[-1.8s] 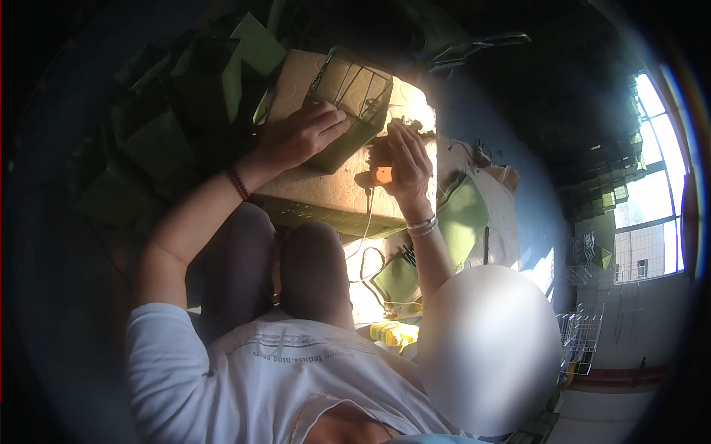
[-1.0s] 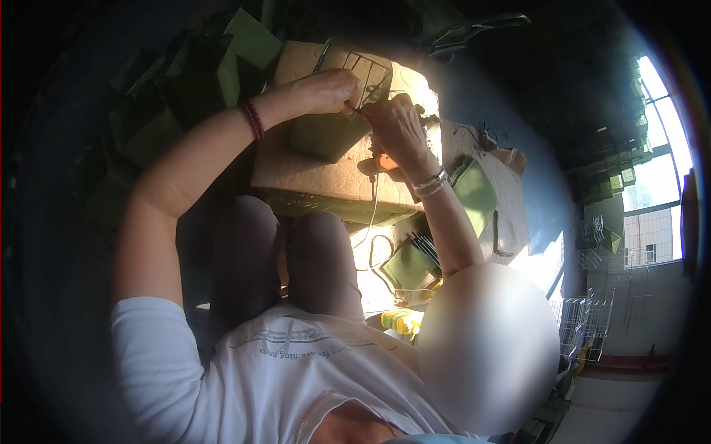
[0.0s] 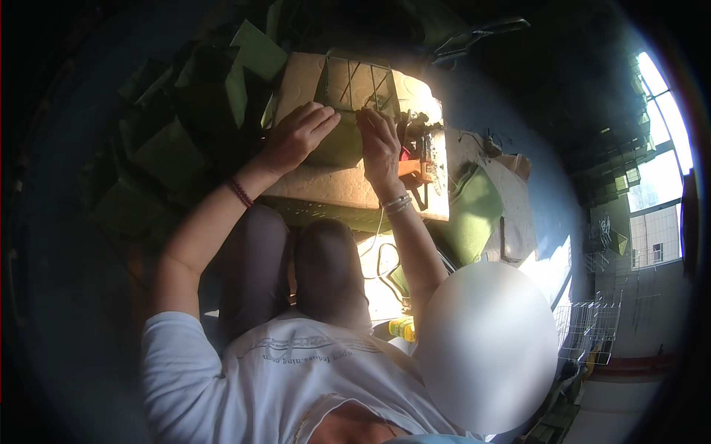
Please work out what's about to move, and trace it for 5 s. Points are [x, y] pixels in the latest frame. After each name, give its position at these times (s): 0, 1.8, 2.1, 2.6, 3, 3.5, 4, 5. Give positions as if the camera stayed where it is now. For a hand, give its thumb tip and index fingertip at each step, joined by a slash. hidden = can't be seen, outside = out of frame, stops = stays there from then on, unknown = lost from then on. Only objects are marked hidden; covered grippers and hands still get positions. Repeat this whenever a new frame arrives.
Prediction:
green fabric-covered wire basket: [351, 108] [336, 95] [335, 93] [338, 99] stops
left hand: [327, 126]/[335, 115] [338, 110]/[352, 99] [341, 110]/[351, 99] [334, 94]/[344, 85] [344, 110]/[346, 104] [333, 109]/[337, 104] [345, 104]/[354, 87] [340, 98]/[344, 94]
right hand: [365, 132]/[360, 112] [391, 129]/[386, 106] [381, 113]/[375, 94] [375, 102]/[365, 87] [364, 118]/[362, 110] [333, 123]/[345, 109] [356, 111]/[363, 98] [344, 118]/[350, 92]

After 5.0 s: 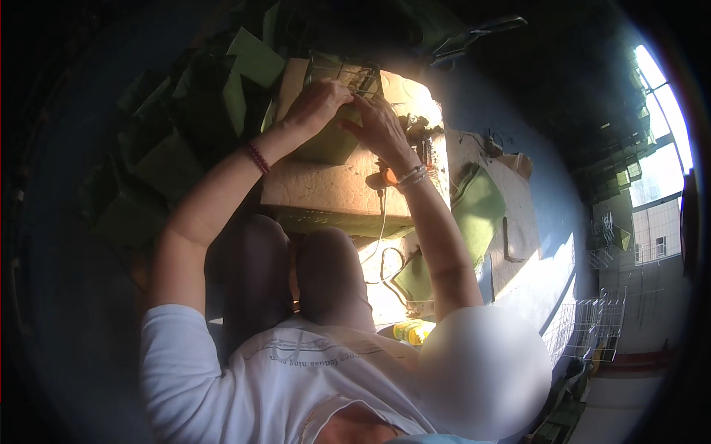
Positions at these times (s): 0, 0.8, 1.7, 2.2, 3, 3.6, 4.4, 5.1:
green fabric-covered wire basket: [340, 105] [335, 104] [330, 122] [350, 120] [347, 129] [332, 128] [343, 124] [347, 127]
orange hot glue gun: [398, 174] [398, 174] [398, 174] [398, 174] [418, 175] [399, 175] [410, 204] [400, 204]
left hand: [341, 105]/[345, 100] [320, 106]/[322, 101] [328, 74]/[327, 63] [327, 87]/[333, 83] [354, 96]/[346, 91] [347, 98]/[336, 100] [382, 103]/[382, 99] [390, 111]/[388, 105]
right hand: [346, 125]/[351, 99] [334, 120]/[332, 106] [378, 99]/[378, 103] [377, 89]/[374, 87] [418, 178]/[411, 180] [406, 180]/[401, 175] [393, 224]/[398, 203] [390, 219]/[400, 214]

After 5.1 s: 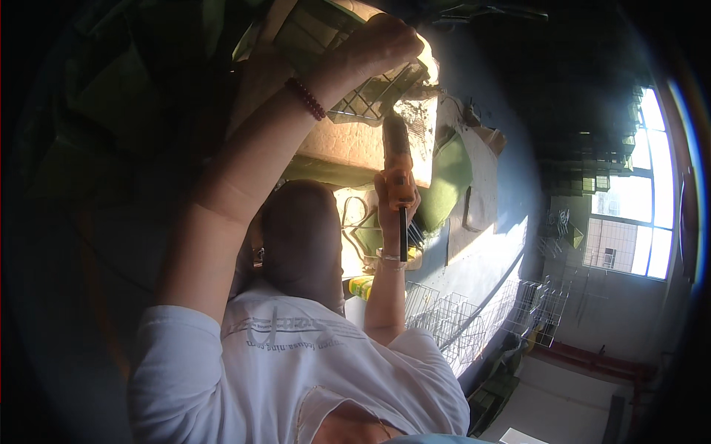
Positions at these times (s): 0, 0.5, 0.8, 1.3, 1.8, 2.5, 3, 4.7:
orange hot glue gun: [398, 164] [398, 166] [401, 166] [398, 166] [395, 173] [397, 172] [396, 172] [377, 180]
left hand: [405, 58]/[407, 52] [414, 61]/[409, 50] [409, 48]/[401, 48] [408, 46]/[402, 46] [409, 48]/[401, 46] [412, 63]/[406, 49] [410, 61]/[403, 49] [404, 60]/[385, 49]
right hand: [376, 176]/[388, 172] [373, 178]/[388, 168] [376, 176]/[391, 167] [375, 179]/[391, 169] [375, 185]/[389, 175] [374, 184]/[390, 173] [377, 180]/[390, 171] [354, 195]/[374, 188]

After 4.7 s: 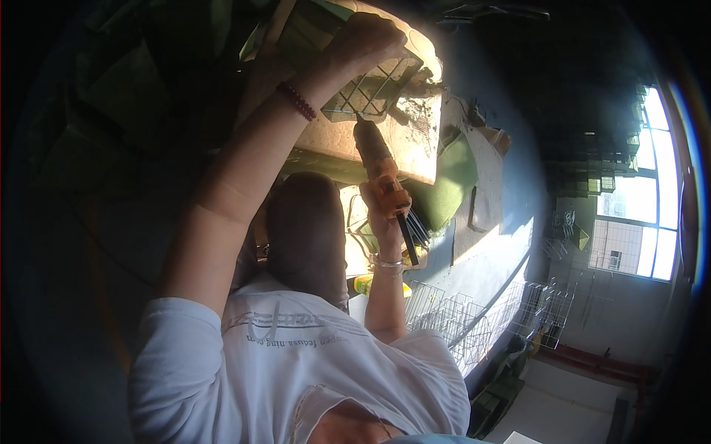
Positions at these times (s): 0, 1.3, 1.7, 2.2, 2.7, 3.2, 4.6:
green fabric-covered wire basket: [347, 64] [344, 65] [345, 66] [345, 66] [343, 70] [343, 71] [333, 70]
orange hot glue gun: [381, 172] [371, 170] [383, 169] [373, 170] [350, 181] [331, 182] [310, 183]
left hand: [405, 55]/[387, 45] [386, 50]/[365, 45] [385, 49]/[365, 44] [385, 49]/[365, 43] [366, 56]/[359, 44] [356, 49]/[351, 38] [319, 32]/[323, 21]
right hand: [359, 188]/[378, 181] [346, 189]/[369, 175] [358, 186]/[372, 181] [351, 187]/[364, 182] [333, 200]/[343, 186] [322, 200]/[329, 190] [311, 199]/[318, 185]

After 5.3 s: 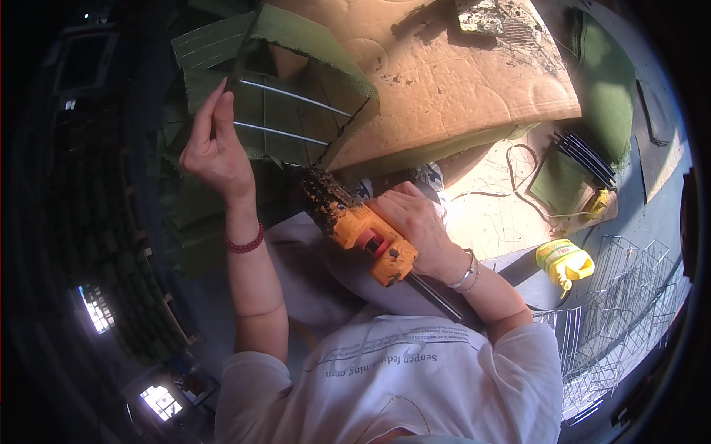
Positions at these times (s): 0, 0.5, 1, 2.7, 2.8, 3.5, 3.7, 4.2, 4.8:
green fabric-covered wire basket: [294, 94] [299, 91] [307, 91] [305, 37] [304, 38] [303, 52] stops
orange hot glue gun: [358, 226] [378, 227] [374, 225] [485, 41] [484, 41] [491, 41] stops
left hand: [227, 95]/[220, 83] [228, 93]/[220, 83] [238, 90]/[230, 78] outside outside unknown
right hand: [368, 245]/[375, 216] [390, 246]/[389, 220] [384, 244]/[387, 219] [504, 22]/[477, 23] [497, 23]/[470, 24] [575, 313]/[567, 313] [567, 277]/[555, 277] [567, 270]/[559, 271] [498, 155]/[492, 120]

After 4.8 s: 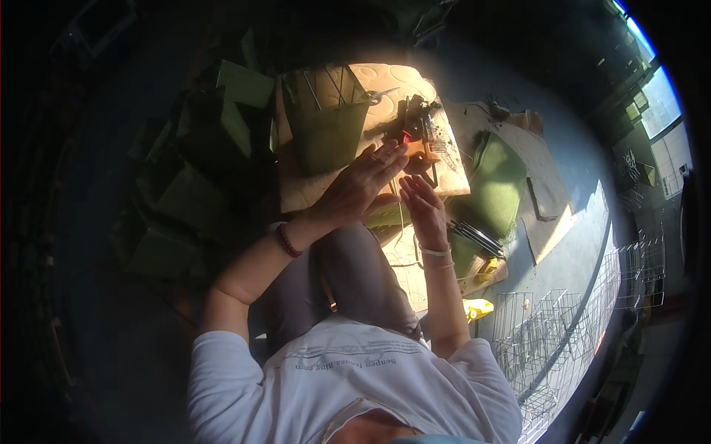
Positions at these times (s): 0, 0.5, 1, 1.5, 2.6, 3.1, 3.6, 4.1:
left hand: [393, 192]/[400, 153] [300, 132]/[278, 111] [297, 155]/[299, 136] [306, 139]/[309, 126] [322, 143]/[327, 123] [328, 130]/[332, 122] [339, 130]/[343, 124] [341, 130]/[339, 129]
right hand: [419, 202]/[417, 184] [378, 121]/[368, 120] [361, 160]/[355, 147] [339, 149]/[329, 130] [358, 144]/[347, 128] [365, 131]/[356, 120] [365, 128]/[357, 115] [367, 127]/[351, 115]

